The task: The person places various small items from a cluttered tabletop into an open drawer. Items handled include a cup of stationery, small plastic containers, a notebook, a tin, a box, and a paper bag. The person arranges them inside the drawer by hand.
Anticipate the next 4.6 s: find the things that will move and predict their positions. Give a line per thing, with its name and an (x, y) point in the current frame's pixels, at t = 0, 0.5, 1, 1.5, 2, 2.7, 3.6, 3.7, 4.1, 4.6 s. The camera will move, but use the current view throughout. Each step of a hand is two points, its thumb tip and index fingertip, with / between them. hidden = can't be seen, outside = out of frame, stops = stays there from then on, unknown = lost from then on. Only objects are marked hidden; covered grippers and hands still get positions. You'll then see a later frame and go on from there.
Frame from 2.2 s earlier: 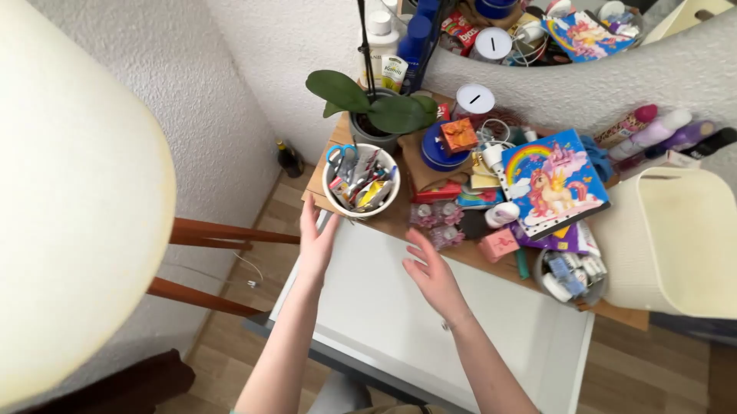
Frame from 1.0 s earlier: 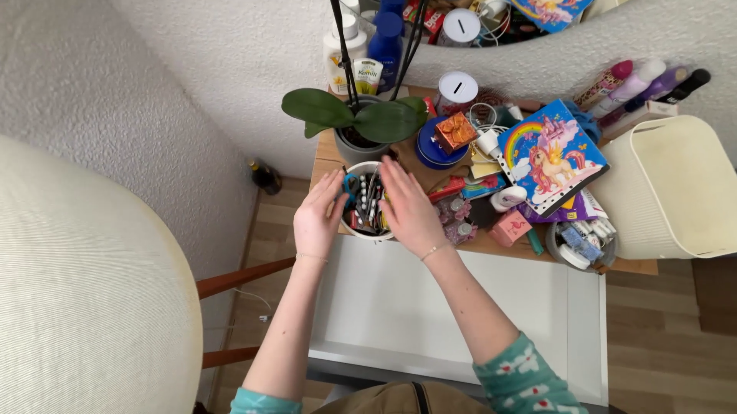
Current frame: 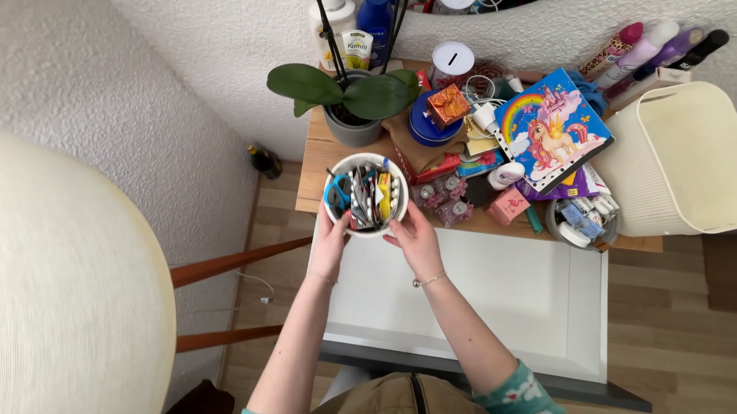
white cup of stationery: (365, 195) (387, 287) (380, 270) (354, 236) (350, 231) (356, 230) (356, 238) stops
left hand: (352, 210)/(328, 185) (363, 305)/(347, 281) (353, 309)/(344, 297) (348, 265)/(339, 260) (332, 250)/(322, 242) (328, 217)/(327, 215) (330, 261)/(317, 250) (335, 273)/(320, 258) (395, 275)/(382, 246) (438, 244)/(436, 217)
right hand: (387, 219)/(404, 195) (409, 302)/(421, 278) (399, 287)/(409, 263) (373, 247)/(383, 227) (367, 237)/(379, 222) (379, 228)/(384, 219) (402, 252)/(408, 238) (415, 264)/(420, 248) (436, 273)/(438, 248) (464, 234)/(473, 213)

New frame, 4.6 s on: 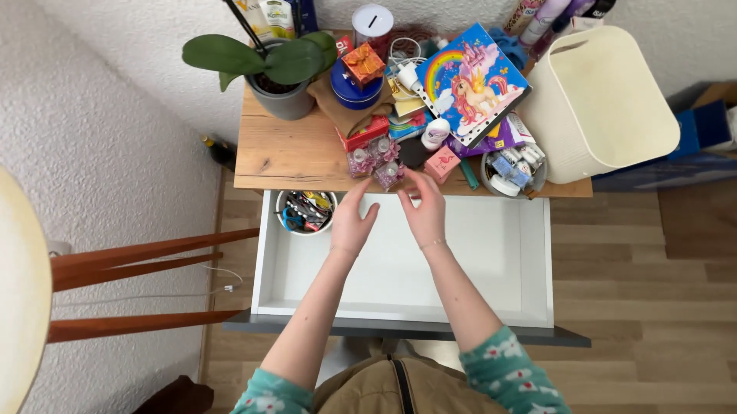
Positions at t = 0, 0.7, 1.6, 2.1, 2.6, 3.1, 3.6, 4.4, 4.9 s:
small clear bottle with pink flower: (389, 174) (390, 191) (486, 231) (511, 215) (509, 212) (508, 212) (519, 213) stops
left hand: (377, 205)/(372, 178) (395, 208)/(384, 181) (482, 244)/(475, 219) (509, 226)/(497, 206) (506, 220)/(494, 205) (500, 227)/(488, 204) (444, 228)/(447, 218) (361, 180)/(348, 153) (367, 190)/(352, 164)
right hand: (399, 192)/(404, 169) (393, 193)/(397, 181) (533, 287)/(529, 274) (549, 290)/(544, 279) (543, 293)/(537, 285) (540, 295)/(534, 285) (506, 253)/(500, 241) (371, 191)/(368, 172) (386, 194)/(379, 180)

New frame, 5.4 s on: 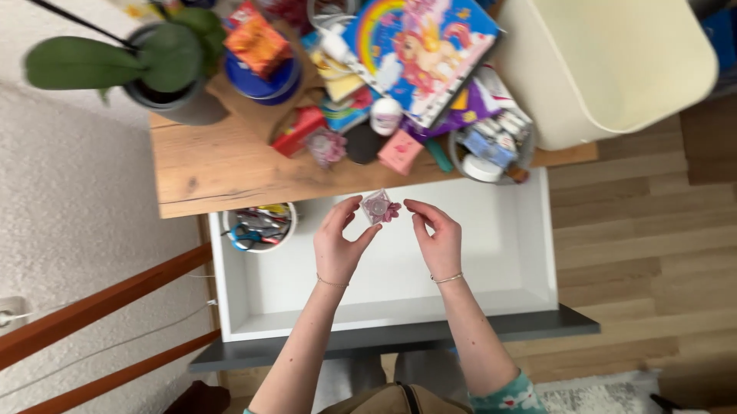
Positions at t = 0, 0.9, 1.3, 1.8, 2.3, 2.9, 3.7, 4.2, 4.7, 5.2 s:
small clear bottle with pink flower: (380, 208) (511, 198) stops
small clear bottle with pink flower: (327, 146) (327, 146) (327, 146) (327, 146) (327, 146) (327, 146) (324, 166) (353, 179) (467, 233) (513, 225)
left hand: (380, 226)/(360, 199) (505, 211)/(495, 191) (500, 209)/(489, 190) (494, 212)/(479, 191) (396, 213)/(400, 195) (322, 178)/(298, 150) (324, 188)/(307, 160) (354, 199)/(335, 172) (461, 250)/(447, 223) (505, 240)/(493, 217)
right hand: (416, 216)/(407, 202) (562, 247)/(557, 234) (559, 244)/(552, 231) (545, 240)/(539, 226) (441, 220)/(432, 204) (339, 184)/(341, 151) (341, 195)/(343, 167) (367, 206)/(371, 182) (507, 244)/(509, 224) (567, 263)/(568, 245)

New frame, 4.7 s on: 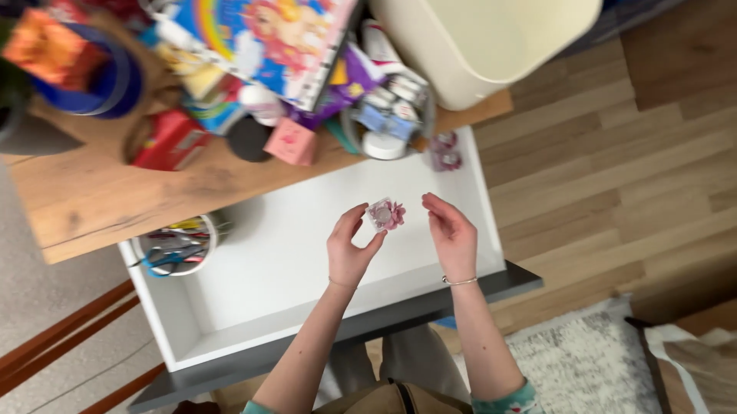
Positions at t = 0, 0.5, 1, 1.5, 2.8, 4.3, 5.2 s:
small clear bottle with pink flower: (385, 215) (453, 190) (456, 180) stops
gray woven basket of packets: (389, 116) (389, 116) (389, 116) (389, 116) (397, 131) (407, 181) (413, 167)
left hand: (386, 232)/(366, 207) (445, 207)/(430, 186) (445, 195)/(426, 178) (436, 199)/(419, 179) (371, 157)/(358, 144) (376, 200)/(375, 199) (377, 193)/(369, 187)
right hand: (431, 218)/(428, 196) (499, 224)/(497, 205) (498, 218)/(495, 199) (485, 214)/(480, 193) (430, 152)/(431, 149) (425, 200)/(433, 193) (431, 212)/(441, 194)

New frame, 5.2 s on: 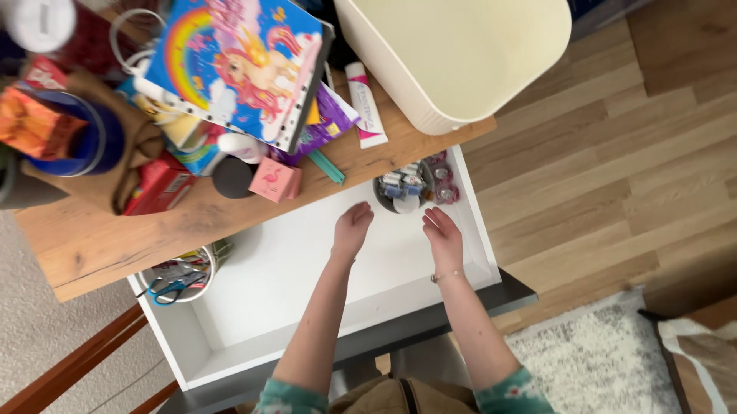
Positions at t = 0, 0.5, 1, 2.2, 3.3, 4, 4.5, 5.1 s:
white and pink ointment tube: (365, 106) (359, 99) (387, 217) (355, 188) (352, 189) hidden hidden hidden
small plain pink box: (294, 184) (294, 184) (294, 184) (294, 184) (294, 184) (303, 187) (309, 189) (305, 192)
left hand: (371, 211)/(363, 204) (332, 222)/(341, 210) (352, 239)/(350, 211) (358, 189)/(350, 184) (355, 184)/(348, 181) (274, 264)/(282, 253) (225, 255)/(214, 238) (290, 207)/(271, 177)
right hand: (425, 229)/(435, 209) (358, 128)/(381, 97) (401, 226)/(412, 213) (426, 239)/(421, 224) (429, 246)/(422, 232) (310, 223)/(318, 182) (287, 202)/(305, 169) (298, 212)/(302, 177)

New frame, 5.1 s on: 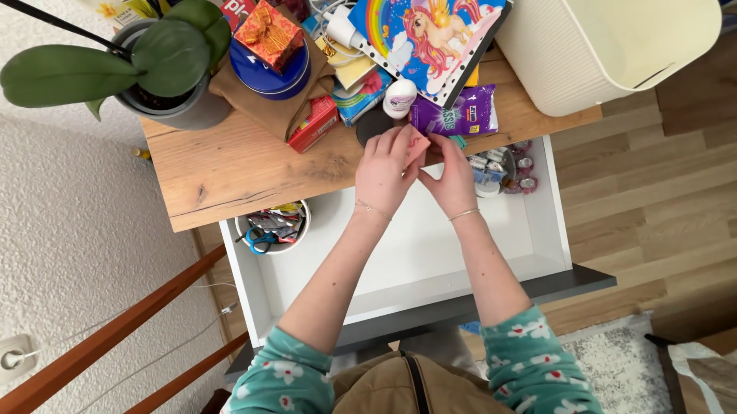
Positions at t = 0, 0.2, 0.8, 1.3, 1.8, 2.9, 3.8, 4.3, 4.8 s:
pink flamingo box: (415, 145) (392, 157) (336, 158) (334, 158) (334, 158) (334, 158) (342, 171) (359, 208) (347, 191)
small plain pink box: (428, 152) (411, 155) (420, 169) (415, 217) (386, 204) (326, 193) stops
left hand: (414, 164)/(408, 130) (399, 174)/(388, 139) (352, 180)/(328, 149) (412, 219)/(401, 210) (383, 209)/(373, 205) (334, 200)/(312, 194) (347, 183)/(324, 162) (365, 224)/(344, 213) (364, 208)/(343, 197)
right hand: (415, 171)/(429, 136) (409, 173)/(420, 137) (415, 187)/(428, 164) (419, 235)/(429, 204) (401, 219)/(400, 201) (337, 204)/(334, 183) (362, 191)/(359, 165) (358, 216)/(360, 210) (347, 188)/(355, 185)

